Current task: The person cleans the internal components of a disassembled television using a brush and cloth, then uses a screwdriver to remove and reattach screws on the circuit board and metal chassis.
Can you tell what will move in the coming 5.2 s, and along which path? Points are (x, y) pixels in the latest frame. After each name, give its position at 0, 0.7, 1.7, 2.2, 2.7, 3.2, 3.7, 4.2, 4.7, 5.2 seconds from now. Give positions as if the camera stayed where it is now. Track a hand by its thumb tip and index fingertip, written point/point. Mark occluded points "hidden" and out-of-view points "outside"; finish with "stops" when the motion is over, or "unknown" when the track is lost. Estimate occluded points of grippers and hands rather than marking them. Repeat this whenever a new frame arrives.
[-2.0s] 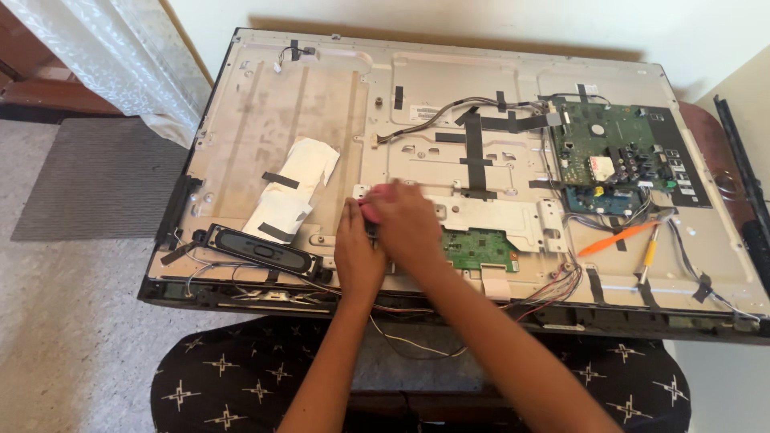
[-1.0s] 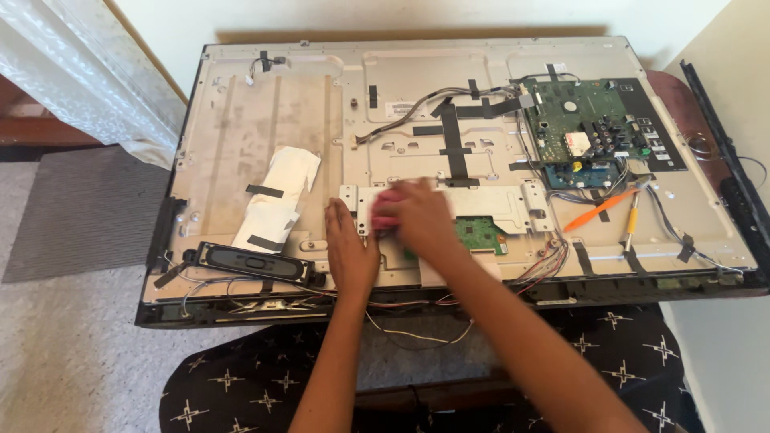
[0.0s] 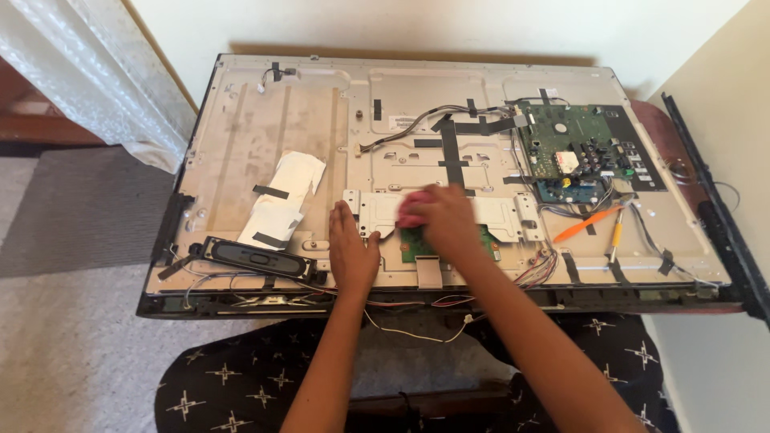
pink cloth: (415, 209) (392, 212) (382, 225) (473, 206) (430, 201) (511, 208) (471, 212) (530, 217) (550, 188) (546, 209)
long metal bracket plate: (440, 214) (440, 214) (440, 214) (440, 214) (440, 214) (440, 214) (440, 214) (451, 213) (452, 194) (437, 194)
left hand: (376, 233)/(340, 202) (374, 233)/(334, 195) (365, 237)/(343, 208) (363, 239)/(339, 200) (362, 238)/(345, 204) (380, 234)/(357, 206) (387, 233)/(359, 204) (375, 216)/(347, 197) (333, 189)/(325, 180) (284, 189)/(299, 181)
right hand: (418, 214)/(405, 211) (402, 224)/(383, 213) (391, 233)/(380, 227) (458, 208)/(459, 204) (423, 208)/(422, 207) (506, 230)/(508, 210) (481, 222)/(472, 211) (530, 203)/(527, 200) (570, 173)/(552, 167) (564, 192)/(544, 176)

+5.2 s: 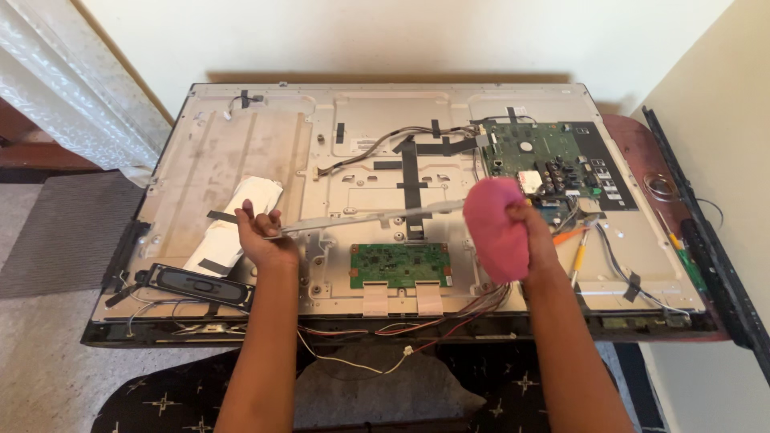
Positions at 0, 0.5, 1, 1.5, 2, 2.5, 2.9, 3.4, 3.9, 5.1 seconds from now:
pink cloth: (496, 229) (451, 251) (473, 215) (312, 242) (371, 235) (346, 234) (450, 224) (379, 231) (485, 264) (396, 236)
long metal bracket plate: (379, 216) (395, 229) (396, 234) (403, 231) stops
left hand: (233, 213)/(249, 205) (258, 205)/(273, 197) (320, 234)/(304, 206) (328, 267)/(286, 217) (332, 263)/(280, 215) (337, 263)/(298, 216) (338, 263)/(302, 223) (316, 254)/(307, 222) (318, 253)/(324, 230) (318, 253)/(322, 230)
right hand: (511, 211)/(495, 194) (459, 231)/(447, 228) (470, 223)/(474, 206) (317, 255)/(308, 242) (321, 267)/(314, 264) (351, 250)/(343, 243) (444, 225)/(456, 233) (377, 247)/(372, 242) (436, 234)/(434, 228) (400, 247)/(383, 241)

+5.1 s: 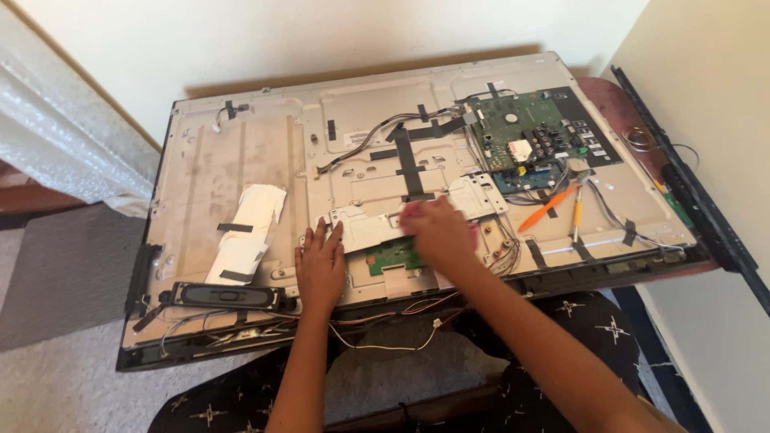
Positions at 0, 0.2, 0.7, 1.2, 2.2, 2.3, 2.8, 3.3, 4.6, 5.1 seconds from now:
pink cloth: (415, 219) (487, 200) (412, 243) (399, 225) (456, 232) (464, 233) (637, 177) (625, 202) (637, 212) (637, 212)
long metal bracket plate: (416, 213) (416, 213) (416, 213) (416, 213) (416, 213) (416, 213) (416, 213) (426, 207) (402, 170) (402, 170)
foil sheet with black tape strips: (247, 236) (247, 236) (247, 236) (247, 236) (247, 236) (247, 236) (247, 236) (247, 236) (254, 214) (279, 195)
left hand: (340, 246)/(340, 224) (341, 246)/(341, 223) (342, 246)/(343, 223) (340, 246)/(330, 223) (344, 248)/(331, 224) (345, 247)/(332, 224) (346, 248)/(335, 219) (398, 238)/(385, 200) (288, 223)/(269, 193) (257, 230)/(264, 210)
right hand: (420, 230)/(403, 226) (486, 213)/(475, 204) (364, 247)/(359, 231) (345, 235)/(348, 230) (406, 233)/(400, 226) (418, 237)/(408, 231) (626, 189)/(639, 168) (597, 194)/(627, 175) (627, 188)/(647, 178) (519, 198)/(524, 176)

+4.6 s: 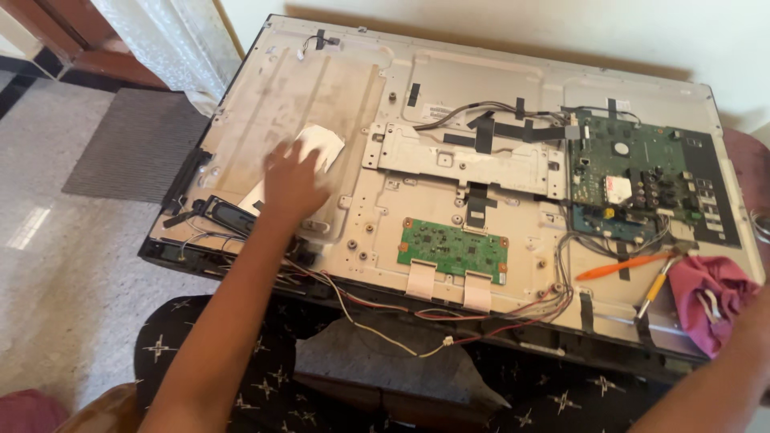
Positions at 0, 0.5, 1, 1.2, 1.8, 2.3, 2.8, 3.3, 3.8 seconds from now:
foil sheet with black tape strips: (298, 166) (327, 160) (449, 252) (500, 230) (522, 221) (438, 266) (462, 287) (469, 283) (472, 287)
left hand: (328, 187)/(319, 150) (293, 186)/(306, 169) (404, 240)/(419, 220) (432, 226)/(444, 209) (440, 212)/(438, 184) (396, 262)/(378, 220) (420, 269)/(418, 244) (442, 287)/(446, 259) (445, 292)/(450, 257)
right hand: (721, 278)/(752, 275) (586, 249)/(603, 228) (550, 226)/(511, 219) (576, 243)/(533, 220) (510, 253)/(516, 230) (474, 283)/(448, 268) (491, 289)/(486, 265) (498, 291)/(488, 280) (501, 290)/(493, 279)

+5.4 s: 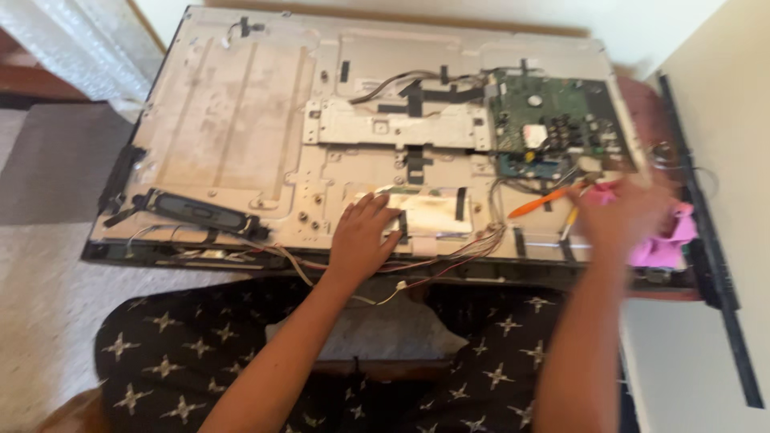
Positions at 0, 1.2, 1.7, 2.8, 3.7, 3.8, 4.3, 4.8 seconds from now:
pink cloth: (644, 229) (376, 216) (383, 218) (387, 207) (395, 209) (436, 214) (389, 202) (396, 210)
left hand: (398, 233)/(396, 212) (361, 186)/(375, 173) (371, 177)/(394, 183) (374, 228)/(343, 176) (375, 228)/(336, 173) (376, 227)/(336, 173) (374, 227)/(340, 176) (378, 228)/(343, 177)
right hand: (563, 197)/(607, 177) (400, 232)/(393, 194) (394, 220)/(382, 193) (387, 217)/(378, 209) (402, 220)/(384, 214) (434, 226)/(424, 218) (391, 214)/(384, 216) (375, 218)/(364, 210)

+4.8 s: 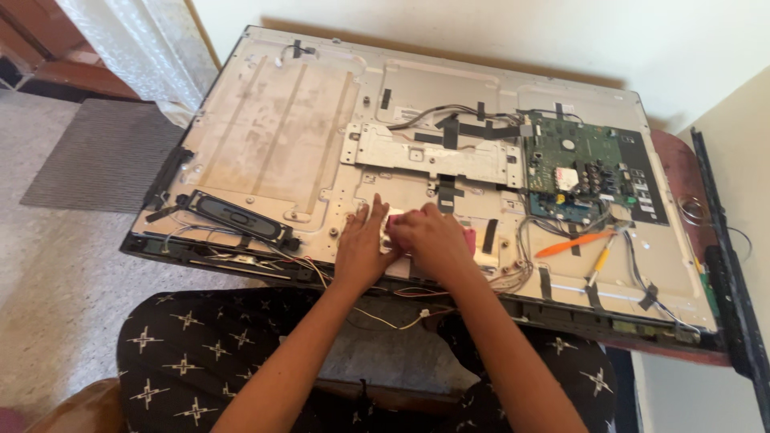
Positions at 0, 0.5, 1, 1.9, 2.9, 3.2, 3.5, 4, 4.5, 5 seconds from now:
pink cloth: (431, 233) (436, 219) (504, 244) (661, 277) (681, 281) stops
long metal bracket plate: (432, 158) (432, 158) (432, 158) (432, 158) (433, 150) (436, 146) (449, 200) (429, 227) (428, 224) (437, 208)
left hand: (407, 249)/(379, 196) (407, 251)/(370, 189) (406, 246)/(396, 212) (404, 243)/(394, 209) (425, 172)/(436, 139) (427, 164)/(440, 133) (430, 212)/(447, 170) (419, 251)/(436, 212) (424, 250)/(440, 209) (434, 232)/(484, 207)
right hand: (405, 239)/(396, 230) (396, 236)/(387, 233) (492, 245)/(487, 242) (644, 251)/(677, 239) (571, 195)/(590, 166) (571, 192)/(590, 165) (564, 183)/(557, 171) (524, 219)/(523, 204) (523, 221)/(525, 208) (503, 233)/(501, 211)

